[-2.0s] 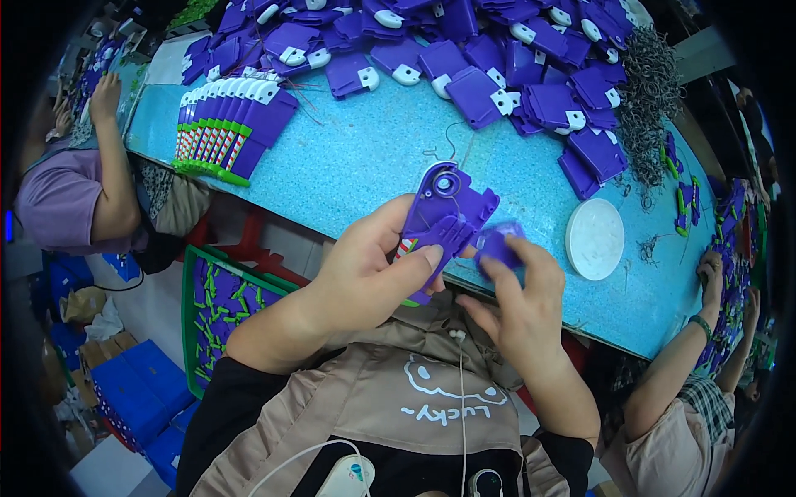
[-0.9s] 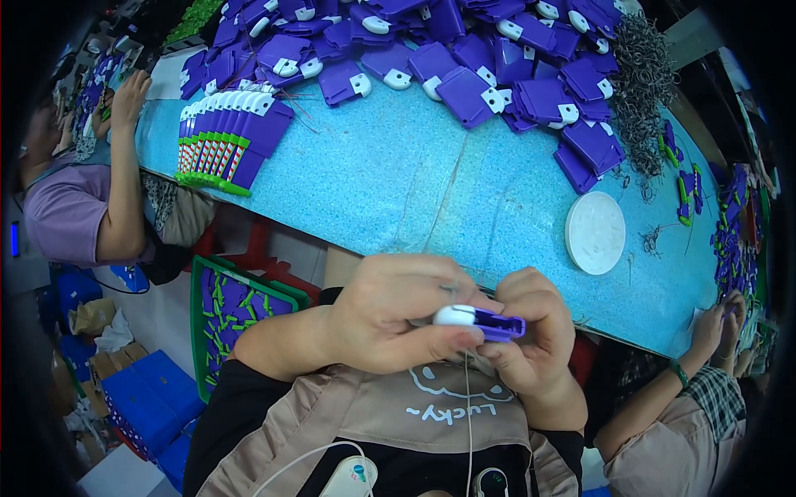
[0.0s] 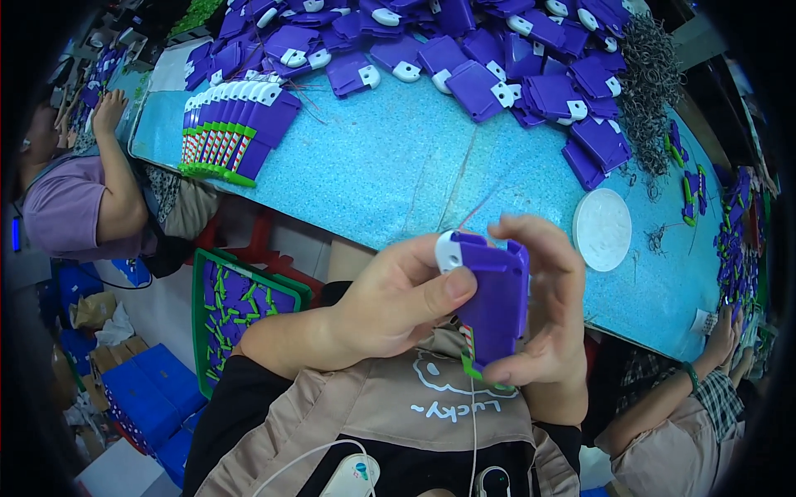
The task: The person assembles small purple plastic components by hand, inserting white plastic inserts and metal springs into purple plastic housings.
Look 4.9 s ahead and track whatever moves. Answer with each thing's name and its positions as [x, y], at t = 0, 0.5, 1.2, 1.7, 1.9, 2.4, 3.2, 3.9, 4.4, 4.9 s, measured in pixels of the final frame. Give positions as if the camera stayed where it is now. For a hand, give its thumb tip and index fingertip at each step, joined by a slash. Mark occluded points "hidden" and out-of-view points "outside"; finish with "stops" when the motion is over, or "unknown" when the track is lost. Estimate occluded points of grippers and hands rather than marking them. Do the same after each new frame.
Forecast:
purple housing with striped green-tipped slider: [490, 301] [491, 306] [276, 96] [271, 135] stops
purple cover with white tip: [493, 292] [497, 295] [275, 95] [282, 120] stops
purple housing half with white tip: [352, 75] [352, 75] [336, 70] [431, 268] [471, 242] [456, 227] [527, 283] [493, 395] [507, 308] [513, 305]
purple cover with white tip: hidden hidden hidden [430, 267] [451, 239] [496, 182] stops
striped purple-green slider with wire: hidden hidden hidden [690, 184] [690, 184] [690, 184] [628, 317] [431, 387] [464, 334] [471, 330]
left hand: [462, 281]/[495, 251] [464, 272]/[503, 256] [291, 95]/[271, 76] [422, 279]/[455, 205] [457, 286]/[456, 197] [429, 231]/[420, 163] [489, 288]/[511, 277] [468, 414]/[497, 397] [496, 352]/[507, 326] [497, 349]/[513, 322]
right hand: [479, 377]/[515, 257] [463, 377]/[522, 243] [362, 135]/[372, 81] [438, 313]/[439, 267] [479, 276]/[481, 246] [657, 236]/[659, 222] [627, 324]/[645, 326] [541, 246]/[539, 228] [545, 298]/[575, 295] [546, 304]/[569, 290]

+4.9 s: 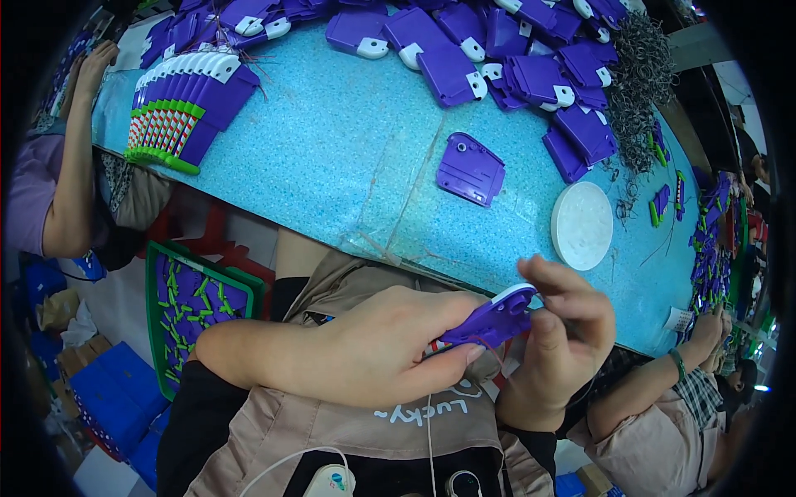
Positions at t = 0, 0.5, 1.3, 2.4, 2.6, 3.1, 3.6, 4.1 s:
purple housing half with white tip: [495, 319] [480, 327] [438, 244] [484, 302] [480, 313] [353, 186] [474, 271] [470, 306]
purple cover with white tip: [470, 169] [470, 169] [470, 169] [470, 169] [470, 169] [447, 205] [476, 283] [466, 317]
striped purple-green slider with wire: [442, 344] [408, 351] [401, 299] [438, 325] [431, 329] [332, 256] [416, 323] [405, 316]
metal torsion spring: hidden hidden hidden [506, 276] [488, 290] [335, 151] hidden hidden
left hand: [470, 362]/[488, 329] [457, 370]/[473, 356] [434, 283]/[446, 250] [473, 334]/[477, 322] [466, 343]/[469, 331] [365, 225]/[378, 185] [451, 321]/[475, 275] [468, 331]/[475, 291]
right hand: [527, 311]/[554, 297] [590, 219]/[605, 191] [624, 188]/[626, 183] [504, 285]/[525, 266] [492, 290]/[507, 267] [437, 280]/[448, 231] [488, 293]/[524, 271] [462, 335]/[490, 306]

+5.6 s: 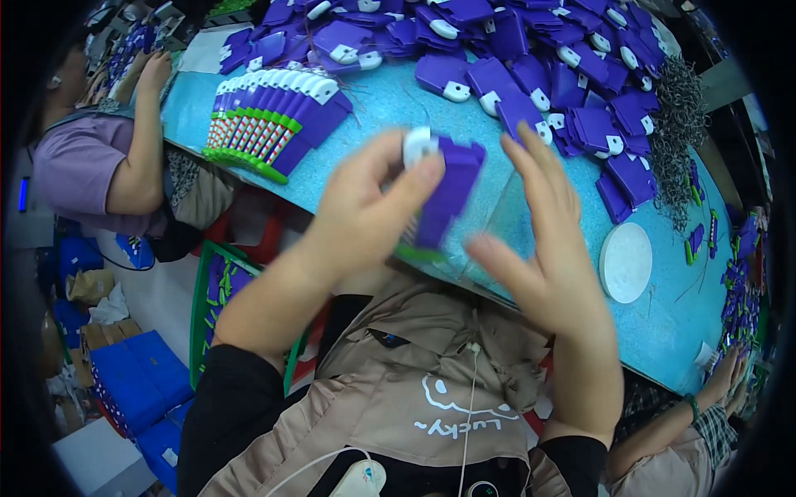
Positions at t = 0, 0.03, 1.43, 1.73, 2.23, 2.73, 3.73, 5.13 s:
purple housing half with white tip: [442, 180] [429, 156] [340, 115] stops
purple cover with white tip: [445, 184] [432, 160] [341, 115] stops
striped purple-green slider with wire: [420, 236] [403, 215] [299, 154] stops
purple housing half with white tip: [522, 116] [522, 116] [502, 298] [542, 279] [534, 405] [546, 338] [554, 324] [505, 273]
striped purple-green slider with wire: [695, 242] [695, 242] [662, 302] [649, 326] [465, 427] [508, 354] [505, 343] [527, 329]
left hand: [436, 164]/[441, 166] [427, 143]/[423, 140] [505, 270]/[520, 277] [542, 280]/[553, 289] [516, 423]/[532, 419] [529, 375]/[531, 357] [532, 369]/[546, 348] [510, 314]/[520, 287]
right hand: [460, 275]/[527, 141] [466, 245]/[528, 137] [657, 310]/[673, 290] [620, 351]/[643, 337] [528, 339]/[529, 313] [574, 322]/[602, 322] [615, 321]/[638, 297] [684, 254]/[682, 256]

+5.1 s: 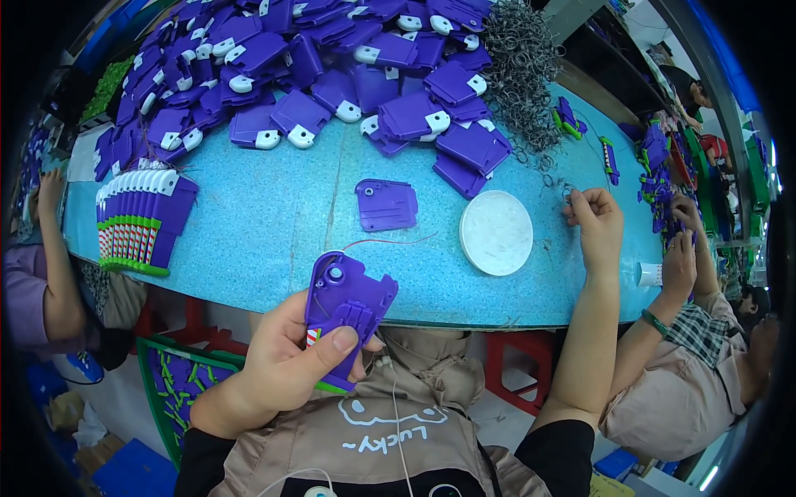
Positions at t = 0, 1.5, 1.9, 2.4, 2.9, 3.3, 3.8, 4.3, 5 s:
purple housing half with white tip: [350, 296] [365, 302] [410, 313] [397, 328] [375, 311] [331, 279] [381, 307] [380, 324] [366, 357]
purple cover with white tip: [386, 205] [386, 205] [386, 205] [386, 205] [386, 205] [390, 251] [397, 313] [387, 332] [371, 366]
striped purple-green slider with wire: [327, 358] [338, 352] [375, 346] [364, 356] [339, 363] [307, 346] [355, 355] [336, 359] [341, 355]
metal torsion spring: [567, 194] [526, 233] [455, 298] [407, 305] [389, 281] [330, 242] hidden hidden hidden
left hand: [351, 337]/[364, 305] [367, 334]/[375, 305] [402, 345]/[408, 338] [393, 362]/[399, 350] [379, 343]/[396, 322] [334, 315]/[351, 293] [370, 354]/[380, 305] [376, 366]/[377, 325] [353, 385]/[360, 344]
right hand: [574, 192]/[574, 195] [541, 243]/[552, 230] [468, 304]/[486, 282] [424, 310]/[425, 293] [410, 264]/[402, 224] [380, 330]/[366, 287] [407, 315]/[424, 287] [386, 347]/[397, 313] [372, 374]/[381, 348]

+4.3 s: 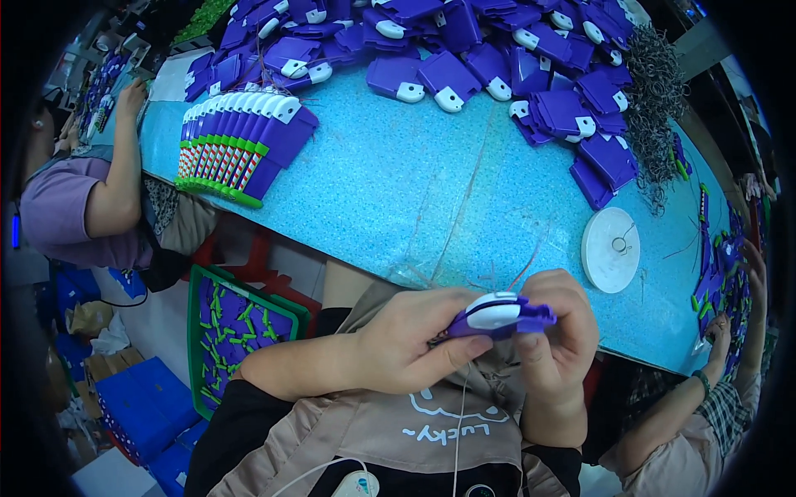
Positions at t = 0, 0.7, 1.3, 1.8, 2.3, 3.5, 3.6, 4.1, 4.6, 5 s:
purple housing half with white tip: [500, 311] [480, 342] [463, 286] [481, 335] [382, 199] [297, 139] stops
purple cover with white tip: [500, 321] [479, 353] [463, 297] [484, 339] [387, 202] [299, 139] stops
striped purple-green slider with wire: [440, 337] [444, 334] [448, 331] [464, 393] [367, 257] [262, 181] stops
purple housing half with white tip: hidden hidden hidden hidden hidden [433, 282] [418, 270] [424, 274] [455, 308] [539, 257]
purple cover with white tip: hidden hidden hidden hidden hidden [446, 263] [458, 231] [515, 222] stops
striped purple-green slider with wire: hidden hidden hidden hidden hidden hidden hidden [685, 218] [733, 229] [620, 348]
left hand: [482, 353]/[494, 311] [462, 370]/[477, 328] [443, 298]/[458, 264] [445, 309]/[485, 287] [362, 186]/[365, 177] [434, 293]/[432, 216] [409, 274]/[410, 202] [417, 261]/[439, 233] [443, 287]/[469, 283] [533, 308]/[548, 259]
right hand: [503, 336]/[518, 303] [475, 361]/[497, 336] [466, 348]/[485, 321] [449, 401]/[467, 283] [490, 182]/[543, 116] [466, 289]/[470, 255] [513, 255]/[516, 217] [679, 233]/[688, 216] [728, 223]/[736, 212] [572, 387]/[562, 393]

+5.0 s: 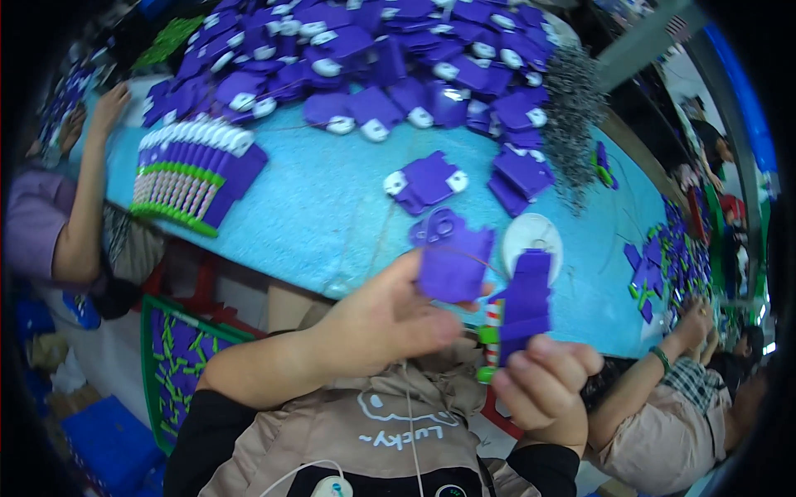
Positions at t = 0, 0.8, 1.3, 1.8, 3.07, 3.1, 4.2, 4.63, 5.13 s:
metal torsion spring: [538, 245] [538, 245] [538, 245] [538, 245] [538, 245] [538, 245] [548, 298] [470, 330] [477, 336]
purple housing half with white tip: [454, 261] [455, 383] [446, 343] [445, 338] [392, 279] [392, 279] [434, 302] [462, 305] [438, 277]
striped purple-green slider with wire: [517, 313] [397, 394] [406, 369] [400, 367] [362, 329] [363, 330] [399, 347] [427, 333] [401, 314]
left hand: [450, 302]/[466, 264] [428, 419]/[434, 400] [432, 379]/[440, 366] [426, 375]/[433, 361] [387, 312]/[400, 291] [388, 311]/[400, 291] [427, 327]/[438, 311] [446, 336]/[457, 303] [428, 313]/[434, 289]
right hand: [506, 373]/[495, 377] [485, 285]/[491, 273] [466, 323]/[486, 320] [469, 321]/[480, 308] [549, 231]/[555, 227] [550, 230]/[556, 228] [583, 297]/[569, 287] [498, 340]/[498, 326] [495, 344]/[496, 333]

